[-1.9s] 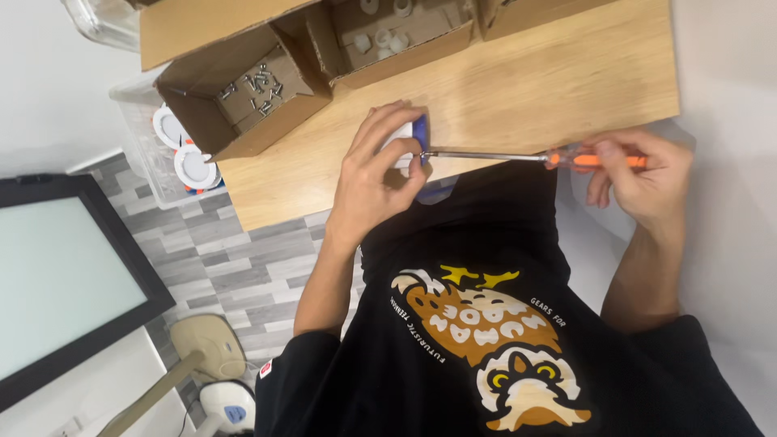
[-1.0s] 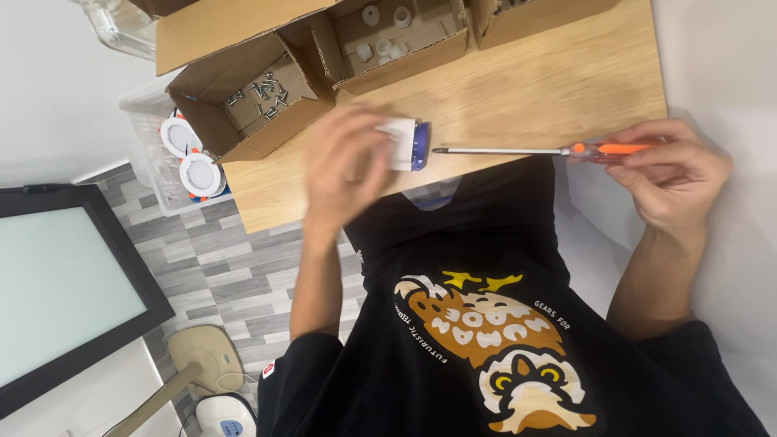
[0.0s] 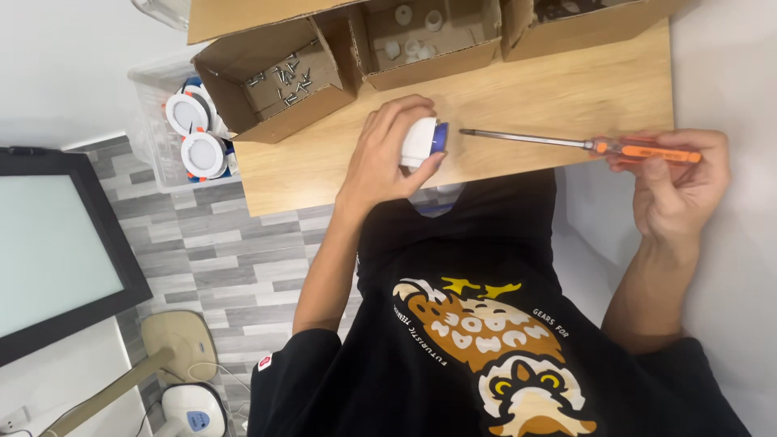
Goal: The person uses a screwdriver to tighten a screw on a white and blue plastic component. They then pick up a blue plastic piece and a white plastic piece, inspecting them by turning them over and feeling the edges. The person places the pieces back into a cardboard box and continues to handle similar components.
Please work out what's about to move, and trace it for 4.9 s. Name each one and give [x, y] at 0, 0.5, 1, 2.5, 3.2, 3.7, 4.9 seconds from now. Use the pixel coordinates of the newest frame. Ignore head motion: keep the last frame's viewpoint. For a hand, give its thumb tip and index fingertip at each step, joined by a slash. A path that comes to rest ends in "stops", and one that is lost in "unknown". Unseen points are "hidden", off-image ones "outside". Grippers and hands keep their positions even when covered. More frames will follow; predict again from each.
orange-handled screwdriver: [580, 143] [577, 141] [566, 145] [559, 153] stops
white plastic socket housing: [418, 141] [414, 123] [414, 125] stops
blue socket cover with black insert: [439, 138] [436, 119] [436, 122] stops
right hand: [652, 156]/[666, 143] [658, 138]/[662, 133] [638, 140]/[645, 132] [599, 159]/[622, 143] [603, 154]/[624, 146] [610, 145]/[611, 140] [614, 134]/[607, 139]

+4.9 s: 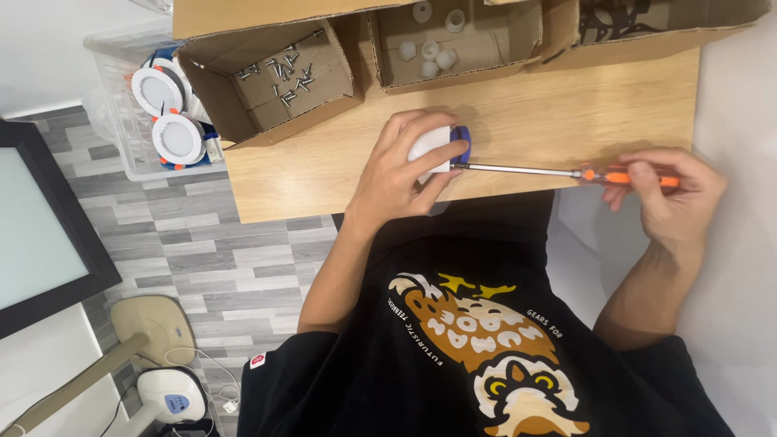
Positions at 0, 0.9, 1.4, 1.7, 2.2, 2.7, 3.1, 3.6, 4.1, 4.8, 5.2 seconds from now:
orange-handled screwdriver: [574, 174] [575, 172] [573, 176] [574, 173] [572, 172] [572, 176] [578, 178] [584, 179] [588, 182] [595, 173] [606, 158]
small silver screw: [458, 166] [457, 166] [457, 166] [457, 166] [452, 166] [452, 165] [452, 164] [455, 163] [458, 168] [380, 109] [326, 70]
left hand: [463, 166]/[465, 148] [465, 165]/[464, 146] [465, 166]/[464, 147] [465, 166]/[467, 146] [453, 163]/[467, 147] [453, 163]/[466, 147] [454, 163]/[465, 148] [465, 162]/[464, 148] [468, 173]/[466, 169] [275, 74]/[264, 66] [459, 173]/[442, 116]
right hand: [633, 158]/[624, 161] [627, 178]/[637, 170] [620, 173]/[622, 164] [615, 188]/[642, 171] [625, 174]/[633, 166] [642, 157]/[627, 166] [634, 186]/[641, 180] [639, 207]/[661, 202] [649, 208]/[673, 207] [657, 201]/[680, 199] [687, 170]/[707, 154]

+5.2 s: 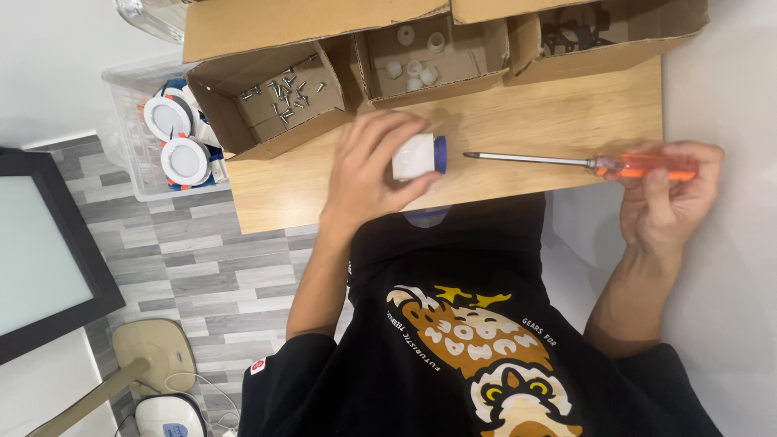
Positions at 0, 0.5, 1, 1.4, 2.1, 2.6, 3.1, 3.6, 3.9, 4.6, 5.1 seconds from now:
orange-handled screwdriver: [580, 161] [574, 163] [562, 171] [555, 174] [549, 180] stops
left hand: [441, 176]/[423, 124] [450, 171]/[433, 138] [447, 179]/[432, 166] [444, 180]/[433, 164] [441, 180]/[440, 165] stops
right hand: [653, 167]/[671, 153] [656, 158]/[662, 149] [640, 163]/[648, 155] [626, 165]/[636, 158] [601, 169]/[601, 173] [598, 192]/[596, 169] [590, 189]/[611, 174] [597, 177]/[607, 161] [596, 173]/[599, 159] [590, 183]/[600, 158] [590, 185]/[608, 170]

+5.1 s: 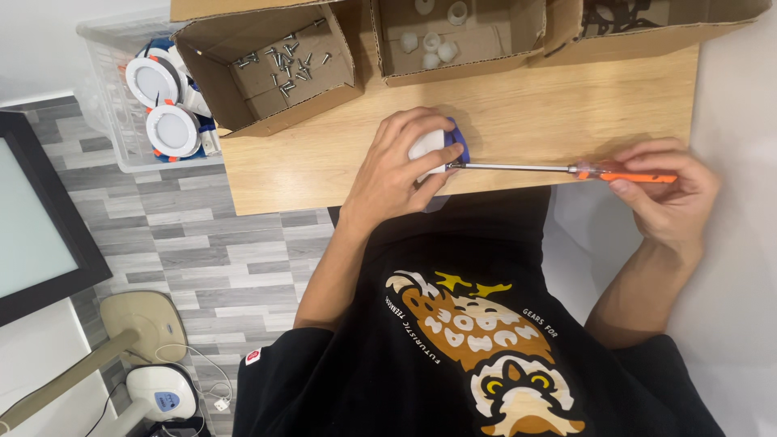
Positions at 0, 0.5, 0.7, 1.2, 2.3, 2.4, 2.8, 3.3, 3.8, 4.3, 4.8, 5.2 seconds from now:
orange-handled screwdriver: [567, 169] [565, 172] [569, 170] [565, 174] [566, 167] [566, 168] [567, 165] [571, 170] [606, 167] [615, 141] [583, 131] [562, 131]
white plastic socket housing: [427, 153] [428, 153] [428, 153] [428, 153] [427, 152] [428, 153] [427, 155] [425, 155] [421, 154] [408, 163] [431, 154] [427, 169]
blue socket cover with black insert: [456, 144] [457, 145] [457, 145] [457, 145] [455, 142] [455, 144] [450, 147] [448, 147] [440, 148] [439, 159] [451, 154] [448, 163]
left hand: [457, 166]/[458, 151] [456, 166]/[457, 152] [455, 165]/[457, 151] [456, 167]/[457, 152] [447, 164]/[456, 153] [446, 164]/[455, 154] [447, 168]/[454, 153] [445, 166]/[450, 156] [461, 170]/[455, 161] [308, 74]/[288, 83] [467, 194]/[453, 124] [470, 186]/[463, 128]
right hand: [611, 180]/[632, 166] [616, 167]/[621, 159] [610, 183]/[636, 166] [619, 172]/[616, 162] [615, 178]/[632, 166] [610, 181]/[629, 171] [632, 166]/[623, 141] [617, 185]/[639, 172] [659, 183]/[673, 177] [660, 162]/[677, 162] [621, 145]/[647, 140] [586, 141]/[606, 138]

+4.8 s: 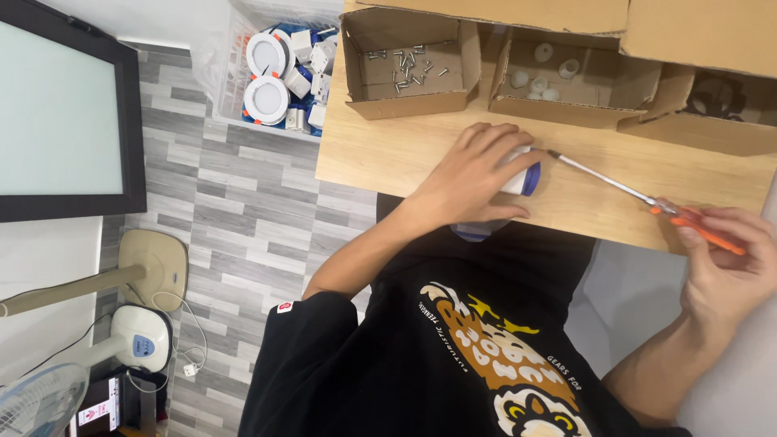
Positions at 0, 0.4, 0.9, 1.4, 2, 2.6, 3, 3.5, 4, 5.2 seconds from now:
orange-handled screwdriver: [648, 200] [629, 194] [624, 192] [625, 190] [625, 190] [625, 190] [630, 188] [663, 192] outside outside
white plastic socket housing: [512, 174] [508, 183] [509, 181] [511, 183] [534, 182] stops
blue socket cover with black insert: [532, 177] [530, 181] [527, 179] [527, 185] [561, 231] [573, 208] [622, 140] hidden outside outside
left hand: [529, 220]/[540, 154] [539, 210]/[550, 158] [536, 210]/[551, 166] [540, 214]/[547, 172] [555, 274]/[577, 228] [558, 246]/[564, 192] [518, 179]/[563, 100] [418, 93]/[501, 75] outside outside
right hand: [683, 221]/[709, 222] [650, 208]/[671, 210] [648, 207]/[668, 208] [628, 214]/[648, 202] [572, 212]/[582, 199] [590, 213]/[592, 200] [593, 176]/[601, 170] [650, 181]/[645, 173] outside outside/[677, 22]

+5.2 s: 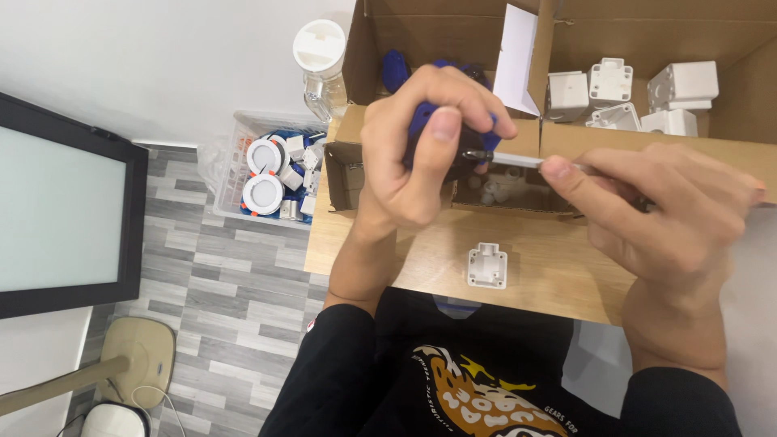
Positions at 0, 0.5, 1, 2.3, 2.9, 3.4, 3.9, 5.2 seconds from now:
orange-handled screwdriver: [613, 180] [603, 189] [606, 179] [637, 202] [610, 192] [613, 187] [612, 181] [690, 150]
blue socket cover with black insert: [454, 136] [435, 142] [447, 127] [457, 145] [464, 139] [471, 144] [463, 134] [413, 94]
left hand: [451, 111]/[482, 126] [458, 120]/[476, 130] [454, 106]/[478, 115] [438, 162]/[464, 141] [426, 121]/[472, 112] [425, 117]/[492, 118] [433, 95]/[481, 110] [380, 112]/[448, 26]
right hand: [599, 142]/[544, 171] [585, 174]/[534, 169] [616, 148]/[537, 161] [652, 184]/[584, 181] [651, 171]/[541, 175] [620, 151]/[541, 172] [597, 149]/[523, 162] [667, 130]/[669, 116]

